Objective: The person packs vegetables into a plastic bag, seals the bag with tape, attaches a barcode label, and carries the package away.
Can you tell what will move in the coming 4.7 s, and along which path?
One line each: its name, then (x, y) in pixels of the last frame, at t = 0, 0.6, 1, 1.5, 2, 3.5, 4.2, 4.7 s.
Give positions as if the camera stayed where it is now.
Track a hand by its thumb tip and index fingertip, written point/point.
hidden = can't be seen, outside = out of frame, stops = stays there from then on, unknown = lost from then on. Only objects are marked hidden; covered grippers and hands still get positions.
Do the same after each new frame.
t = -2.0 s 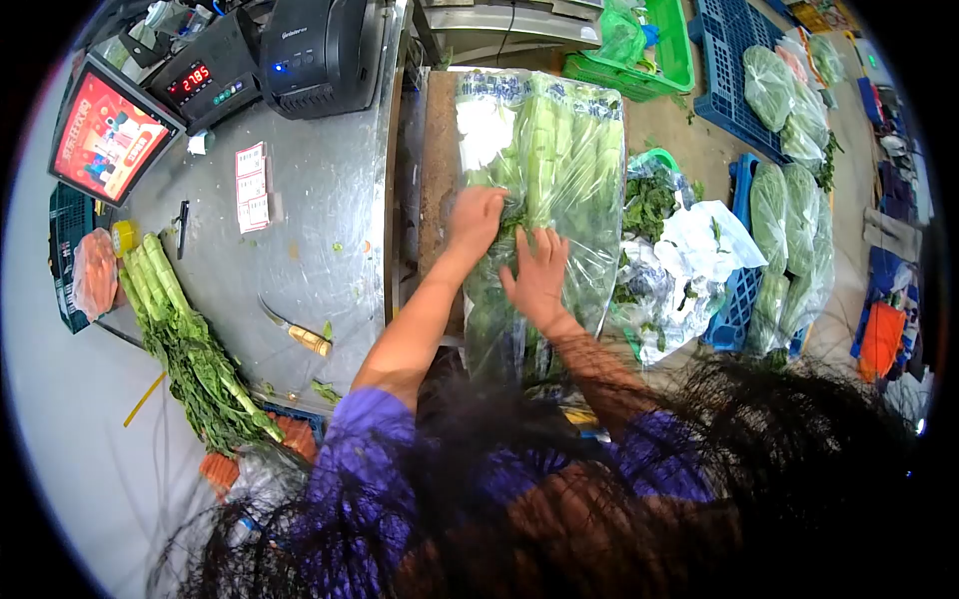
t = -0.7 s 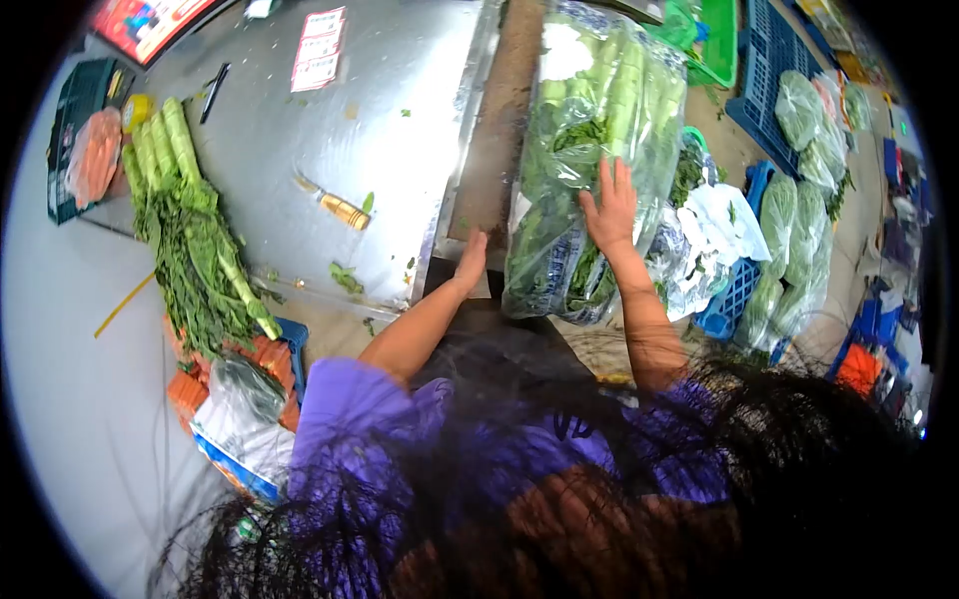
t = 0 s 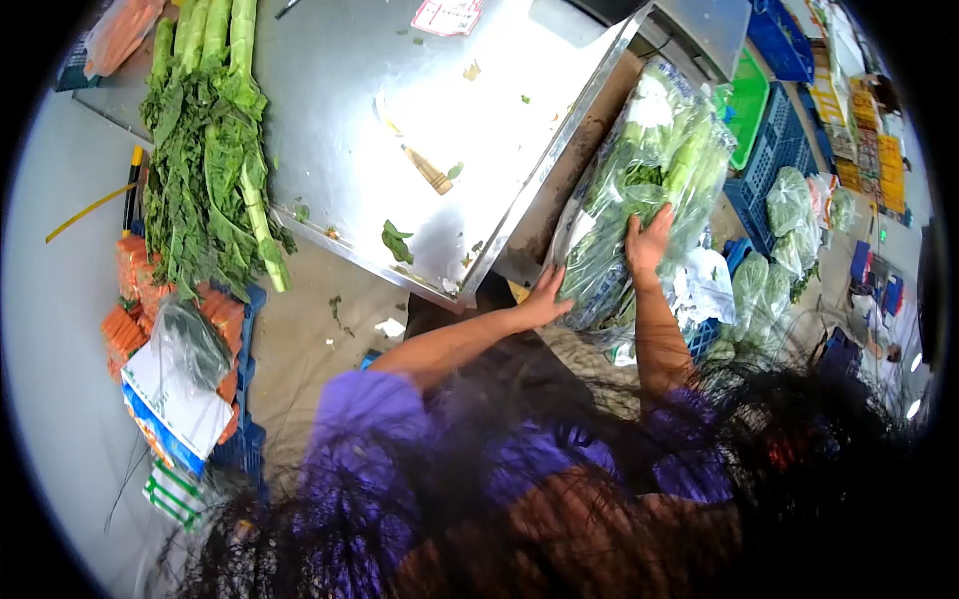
clear plastic bag of celtuce: (644, 195) (662, 169) stops
yellow tape roll: outside outside outside outside outside (631, 289) (711, 316) (736, 280)
left hand: (570, 301)/(559, 267) (403, 355)/(404, 333) (366, 392)/(365, 373) (108, 260)/(110, 247) (190, 0)/outside (617, 319)/(625, 281) (728, 258)/(729, 255) (699, 235)/(693, 231)
right hand: (634, 216)/(671, 204) (614, 245)/(651, 229) (534, 280)/(556, 251) (305, 216)/(292, 193) (289, 198)/(289, 166) (657, 287)/(660, 264) (715, 326)/(726, 294) (760, 298)/(770, 279)

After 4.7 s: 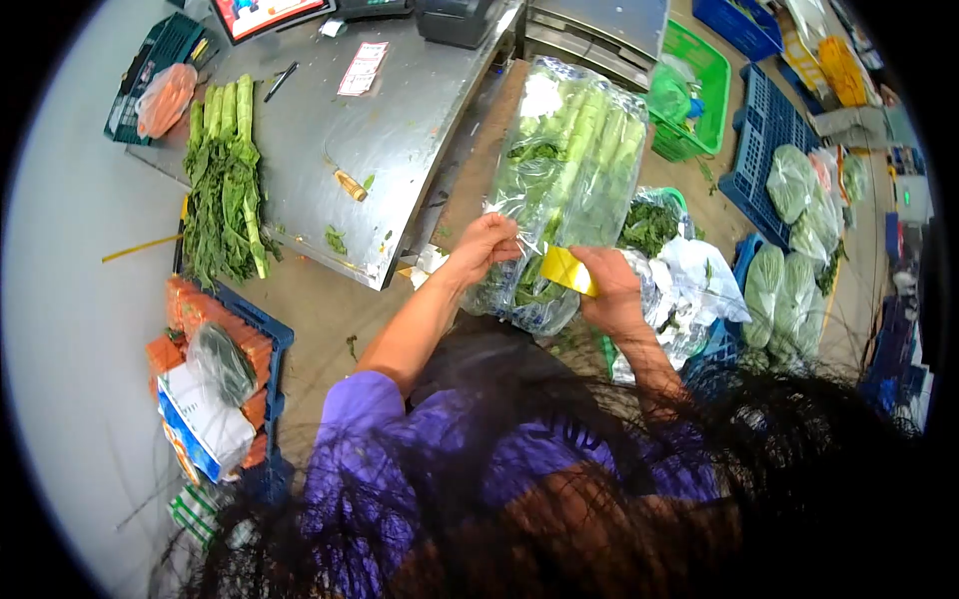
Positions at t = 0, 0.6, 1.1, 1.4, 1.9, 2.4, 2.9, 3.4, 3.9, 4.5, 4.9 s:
yellow tape roll: (569, 270) (486, 141) (602, 193) (632, 224) (625, 232) (638, 236) (638, 236) (644, 234) (643, 235) (676, 233) (684, 151)
curved knife with wooden handle: (343, 177) (343, 177) (343, 177) (343, 177) (343, 177) (430, 177) (537, 187) (658, 262) (613, 254) (610, 264) (614, 238)
left hand: (512, 225)/(510, 223) (473, 162)/(470, 161) (504, 179)/(504, 177) (496, 184)/(500, 182) (627, 247)/(629, 216) (400, 161)/(378, 158) (556, 187)/(549, 178) (634, 227)/(641, 222) (632, 226)/(638, 225) (665, 228)/(671, 224) (675, 171)/(670, 150)
right hand: (592, 283)/(578, 249) (511, 151)/(486, 125) (620, 202)/(602, 172) (644, 230)/(638, 214) (634, 233)/(633, 218) (619, 220)/(610, 211) (653, 200)/(641, 195) (663, 268)/(663, 263) (638, 257)/(627, 258) (632, 262)/(624, 264) (624, 233)/(622, 227)

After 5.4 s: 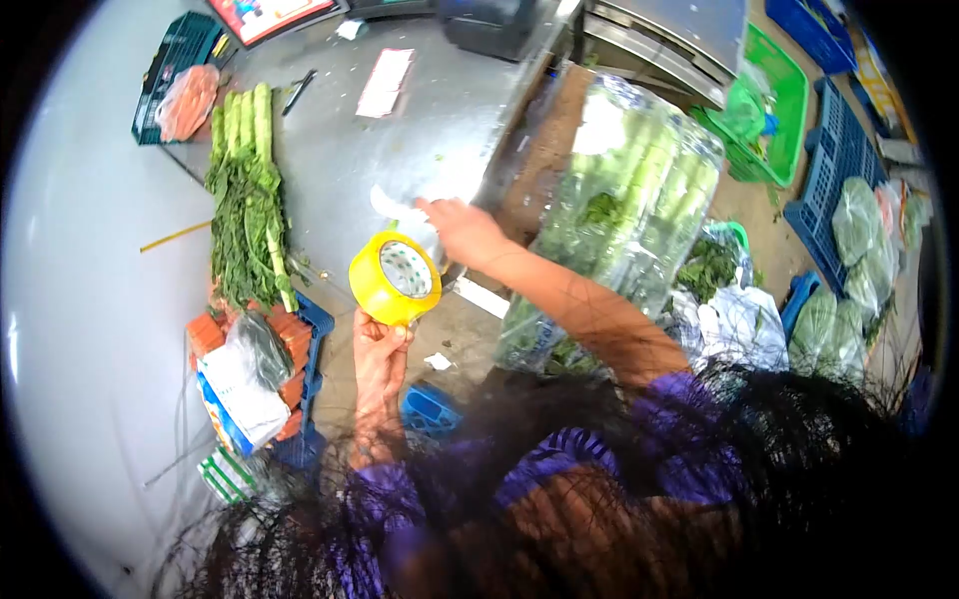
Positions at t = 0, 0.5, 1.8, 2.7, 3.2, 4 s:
yellow tape roll: (396, 279) (420, 271) (475, 239) (577, 208) (610, 230) (615, 152)
curved knife with wooden handle: (411, 211) (375, 242) (387, 240) stops
left hand: (403, 325)/(380, 293) (408, 312)/(404, 274) (484, 275)/(489, 257) (554, 241)/(558, 226) (569, 220)/(584, 208) (575, 145)/(579, 137)
right hand: (445, 231)/(430, 203) (435, 266)/(413, 230) (618, 145)/(613, 149) (659, 211)/(683, 190) (618, 257)/(625, 210) (635, 168)/(613, 130)

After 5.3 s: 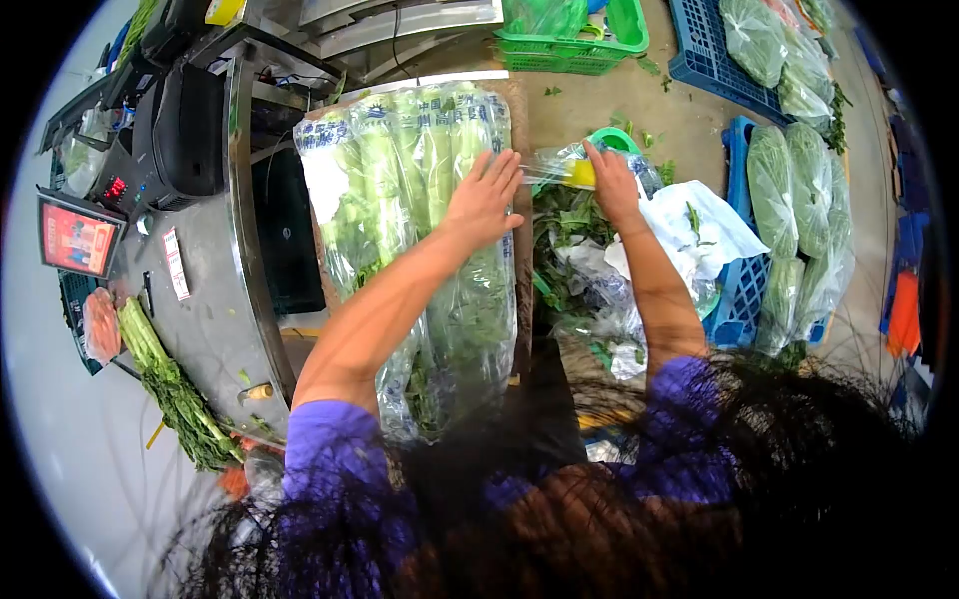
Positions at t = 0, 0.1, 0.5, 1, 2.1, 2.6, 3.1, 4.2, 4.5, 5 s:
yellow tape roll: (581, 174) (581, 174) (560, 174) (547, 175) (568, 167) (567, 172) (569, 176) (288, 288) (243, 370) (247, 398)
curved knife with wooden handle: (252, 394) (252, 394) (252, 394) (257, 383) (564, 231) (538, 221) (519, 205) (553, 211) (288, 295) (247, 342)
left hand: (521, 217)/(519, 169) (523, 214)/(519, 168) (526, 235)/(520, 205) (261, 367)/(260, 378) (539, 164)/(554, 152) (539, 160)/(554, 154) (540, 171)/(554, 164) (287, 339)/(273, 300) (254, 404)/(241, 382) (257, 432)/(246, 406)
right hand: (598, 172)/(583, 143) (602, 175)/(587, 147) (541, 205)/(535, 173) (498, 178)/(507, 163) (564, 247)/(565, 235) (546, 234)/(550, 229) (532, 212)/(536, 213) (527, 226)/(536, 213) (302, 316)/(277, 295) (255, 351)/(250, 348)

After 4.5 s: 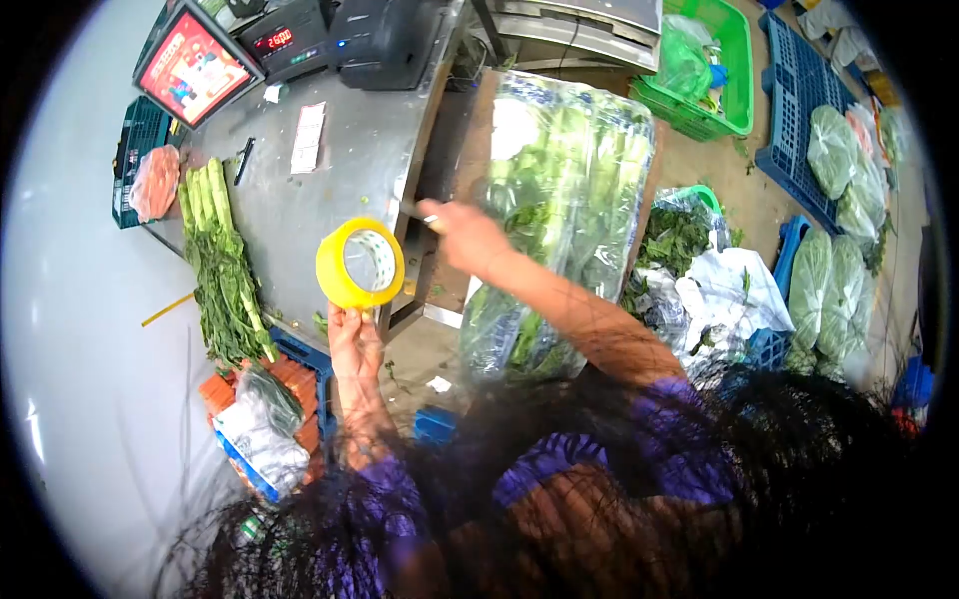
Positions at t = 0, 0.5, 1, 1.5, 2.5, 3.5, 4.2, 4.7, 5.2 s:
yellow tape roll: (360, 265) (350, 302) (515, 274) (543, 242) (652, 224) (654, 233) (666, 239) (666, 239) (671, 250)
curved knife with wooden handle: (423, 217) (333, 259) (357, 261) (357, 261) (357, 261) (357, 261) (349, 262) (696, 265) (663, 288)
left hand: (358, 307)/(344, 281) (337, 344)/(329, 314) (482, 309)/(485, 276) (502, 258)/(514, 239) (502, 189)/(506, 183) (633, 249)/(645, 221) (365, 259)/(355, 271) (674, 289)/(676, 269) (663, 244)/(671, 241)
right hand: (451, 234)/(434, 204) (355, 263)/(347, 260) (516, 271)/(511, 242) (552, 243)/(544, 220) (651, 227)/(635, 204) (672, 240)/(669, 215) (643, 225)/(625, 225) (686, 273)/(682, 258) (674, 299)/(663, 296)

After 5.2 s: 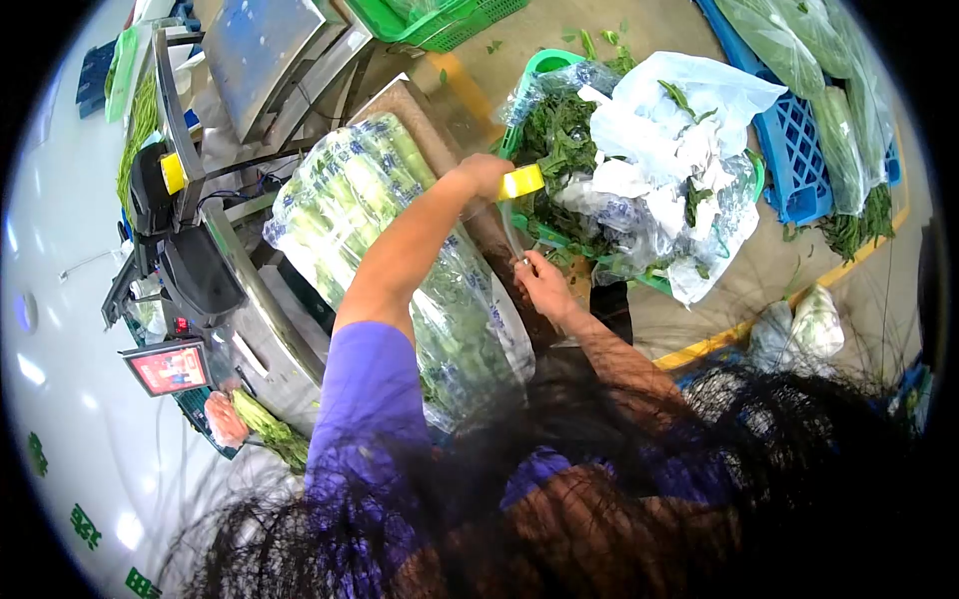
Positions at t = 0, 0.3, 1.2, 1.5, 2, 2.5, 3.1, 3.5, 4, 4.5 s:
yellow tape roll: (520, 181) (518, 183) (322, 393) (334, 429) (318, 436) (333, 460) (291, 434) (285, 386) stops
curved knife with wooden handle: (517, 247) (479, 238) (407, 267) (331, 381) stops
red-bordered barcode label: (258, 367) (258, 367) (258, 367) (258, 367) (258, 367) (258, 367) (258, 367) (258, 367) (252, 375) (266, 410)
left hand: (493, 196)/(507, 176) (495, 194)/(509, 177) (328, 411)/(321, 401) (339, 442)/(335, 435) (329, 444)/(326, 433) (332, 455)/(335, 447) (291, 429)/(296, 421) (294, 396)/(291, 392) (265, 397)/(265, 388) (275, 413)/(275, 409)
right hand: (516, 264)/(514, 263) (486, 241)/(488, 258) (405, 297)/(401, 279) (336, 388)/(328, 383) (323, 454)/(319, 457) (322, 467)/(320, 469) (287, 444)/(286, 445) (280, 350)/(279, 337) (257, 378)/(257, 374) (269, 416)/(264, 413)

